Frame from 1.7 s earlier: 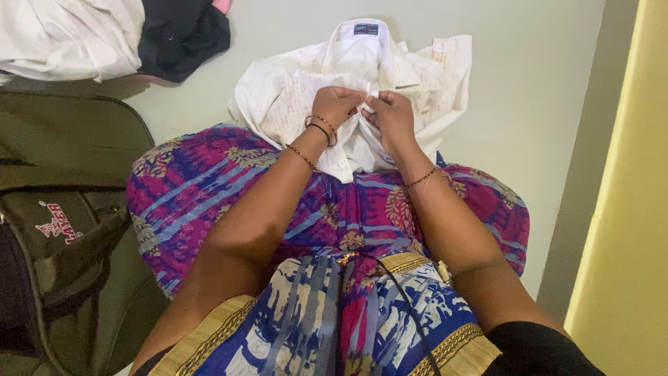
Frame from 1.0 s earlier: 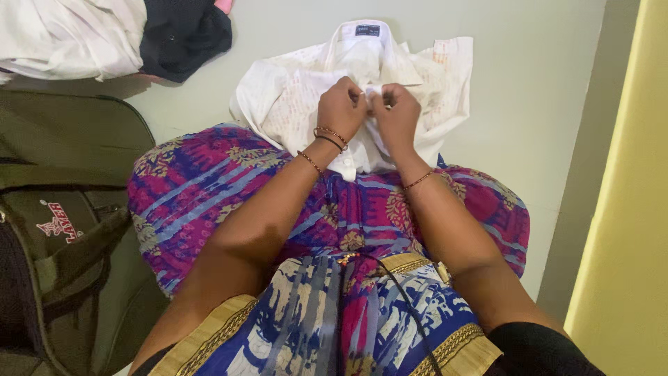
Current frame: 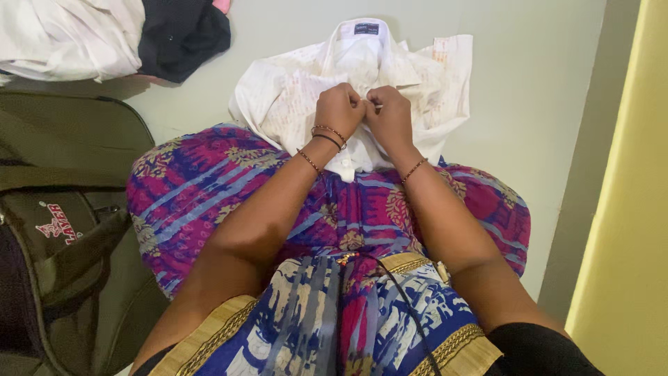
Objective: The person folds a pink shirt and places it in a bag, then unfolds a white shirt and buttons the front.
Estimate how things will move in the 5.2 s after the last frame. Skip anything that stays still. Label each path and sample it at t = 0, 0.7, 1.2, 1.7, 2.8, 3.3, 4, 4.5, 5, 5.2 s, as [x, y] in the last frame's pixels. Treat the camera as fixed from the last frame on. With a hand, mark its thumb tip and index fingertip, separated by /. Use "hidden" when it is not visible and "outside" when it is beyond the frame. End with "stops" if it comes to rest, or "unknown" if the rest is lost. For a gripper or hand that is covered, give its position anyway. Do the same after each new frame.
left hand: [362, 103]/[356, 104] [358, 96]/[355, 99] [361, 94]/[358, 103] [354, 96]/[355, 100] [354, 94]/[356, 99] [355, 92]/[356, 99] [357, 89]/[360, 93] [357, 88]/[354, 92] [360, 89]/[359, 96] [371, 93]/[365, 96]
right hand: [365, 101]/[369, 98] [373, 93]/[369, 100] [366, 97]/[367, 101] [360, 104]/[365, 98] [363, 102]/[362, 101] [362, 98]/[361, 98] [364, 96]/[362, 97] [365, 99]/[365, 94] [369, 88]/[365, 100] [378, 82]/[376, 97]

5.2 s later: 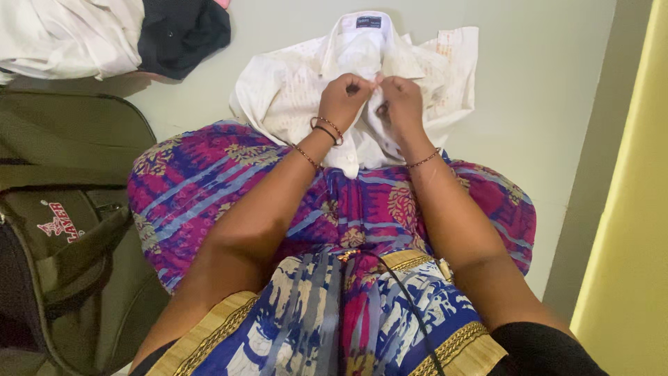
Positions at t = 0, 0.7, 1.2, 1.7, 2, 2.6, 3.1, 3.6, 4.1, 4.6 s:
left hand: [372, 87]/[366, 90] [364, 77]/[365, 73] [344, 62]/[345, 62] [373, 82]/[366, 81] [367, 76]/[372, 81] [359, 83]/[352, 80] [363, 86]/[360, 88] [366, 83]/[364, 87] [368, 88]/[366, 91] [357, 86]/[359, 89]
right hand: [380, 77]/[377, 92] [391, 100]/[388, 77] [394, 115]/[400, 108] [363, 106]/[369, 108] [373, 92]/[374, 86] [382, 81]/[393, 73] [372, 89]/[381, 75] [381, 87]/[387, 76] [366, 89]/[375, 77] [360, 93]/[375, 77]

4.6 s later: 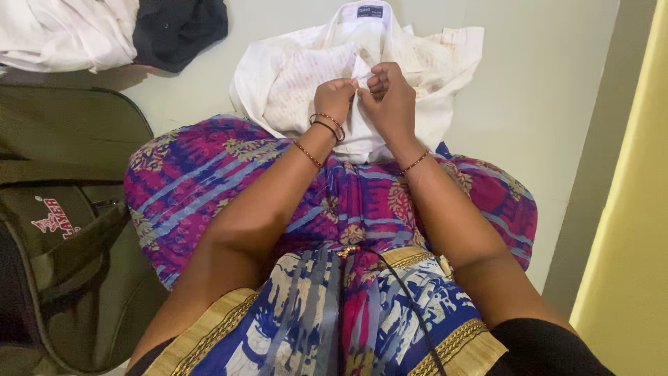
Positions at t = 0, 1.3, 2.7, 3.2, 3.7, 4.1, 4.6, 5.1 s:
left hand: [356, 81]/[358, 85] [360, 79]/[361, 86] [377, 87]/[359, 92] [371, 104]/[364, 102] [378, 90]/[375, 95] [378, 92]/[366, 94] [375, 93]/[364, 97] [362, 91]/[362, 98]
right hand: [359, 89]/[374, 72] [366, 88]/[378, 74] [407, 67]/[403, 56] [403, 99]/[405, 88] [390, 96]/[395, 100] [385, 89]/[386, 94] [385, 87]/[381, 93] [370, 95]/[378, 92]

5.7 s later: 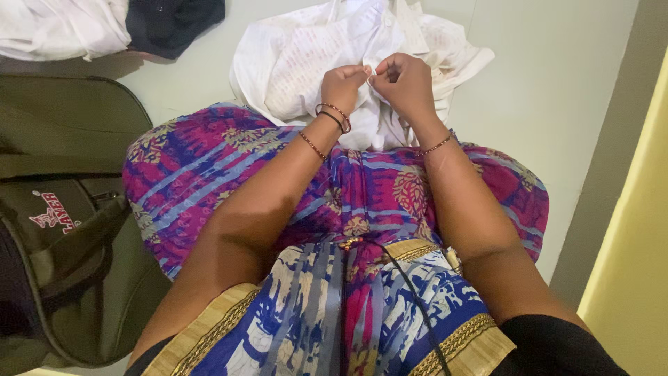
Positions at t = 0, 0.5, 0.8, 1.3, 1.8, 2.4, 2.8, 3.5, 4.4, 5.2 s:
left hand: [369, 68]/[370, 73] [363, 75]/[360, 85] [360, 77]/[360, 88] [362, 66]/[364, 80] [363, 73]/[358, 82] [369, 75]/[363, 82] [372, 79]/[371, 84] [386, 72]/[378, 72] [374, 55]/[374, 52] [371, 69]/[374, 61]
right hand: [374, 77]/[380, 76] [367, 81]/[377, 82] [367, 87]/[378, 81] [369, 79]/[381, 74] [373, 77]/[378, 75] [379, 71]/[377, 80] [381, 72]/[384, 82] [395, 55]/[401, 59] [439, 50]/[446, 51] [377, 70]/[383, 62]

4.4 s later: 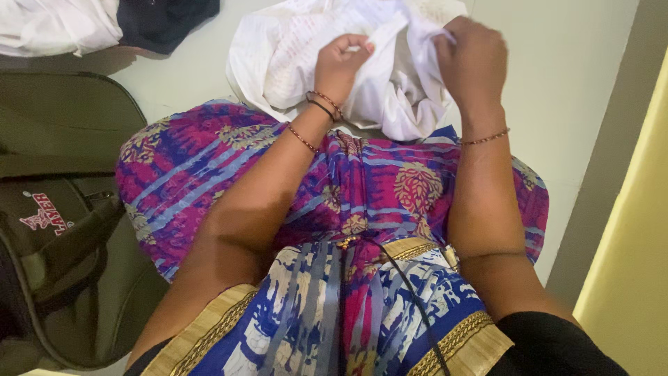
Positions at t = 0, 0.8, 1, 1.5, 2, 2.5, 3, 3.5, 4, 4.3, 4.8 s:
left hand: [370, 47]/[371, 45] [367, 62]/[370, 53] [367, 58]/[367, 49] [370, 59]/[366, 53] [369, 58]/[363, 58] [369, 55]/[368, 54] [367, 54]/[368, 64] [361, 54]/[364, 69] [363, 54]/[361, 60] [365, 49]/[366, 61] [360, 54]/[363, 58]
right hand: [437, 42]/[444, 43] [373, 63]/[380, 55] [374, 63]/[380, 59] [377, 60]/[388, 50] [378, 60]/[389, 48] [386, 58]/[392, 45] [371, 61]/[381, 52] [363, 71]/[375, 55] [366, 63]/[379, 53] stops

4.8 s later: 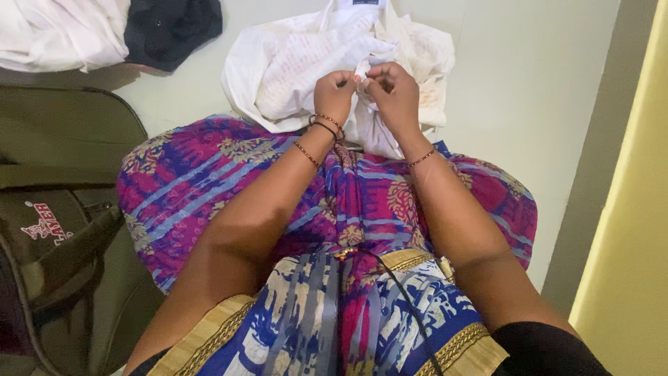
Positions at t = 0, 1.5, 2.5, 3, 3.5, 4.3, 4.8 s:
white collared shirt: [342, 72] [355, 60] [359, 68] [349, 60] [318, 65] [323, 41] [322, 34]
left hand: [358, 77]/[360, 80] [382, 92]/[372, 86] [355, 73]/[354, 77] outside/[248, 4] [347, 120]/[322, 116] [339, 93]/[342, 78] [331, 115]/[333, 102]
right hand: [366, 83]/[372, 76] [446, 49]/[462, 45] [444, 56]/[479, 20] [445, 55]/[449, 57] [391, 128]/[394, 116] [379, 87]/[380, 86] [364, 116]/[363, 115]

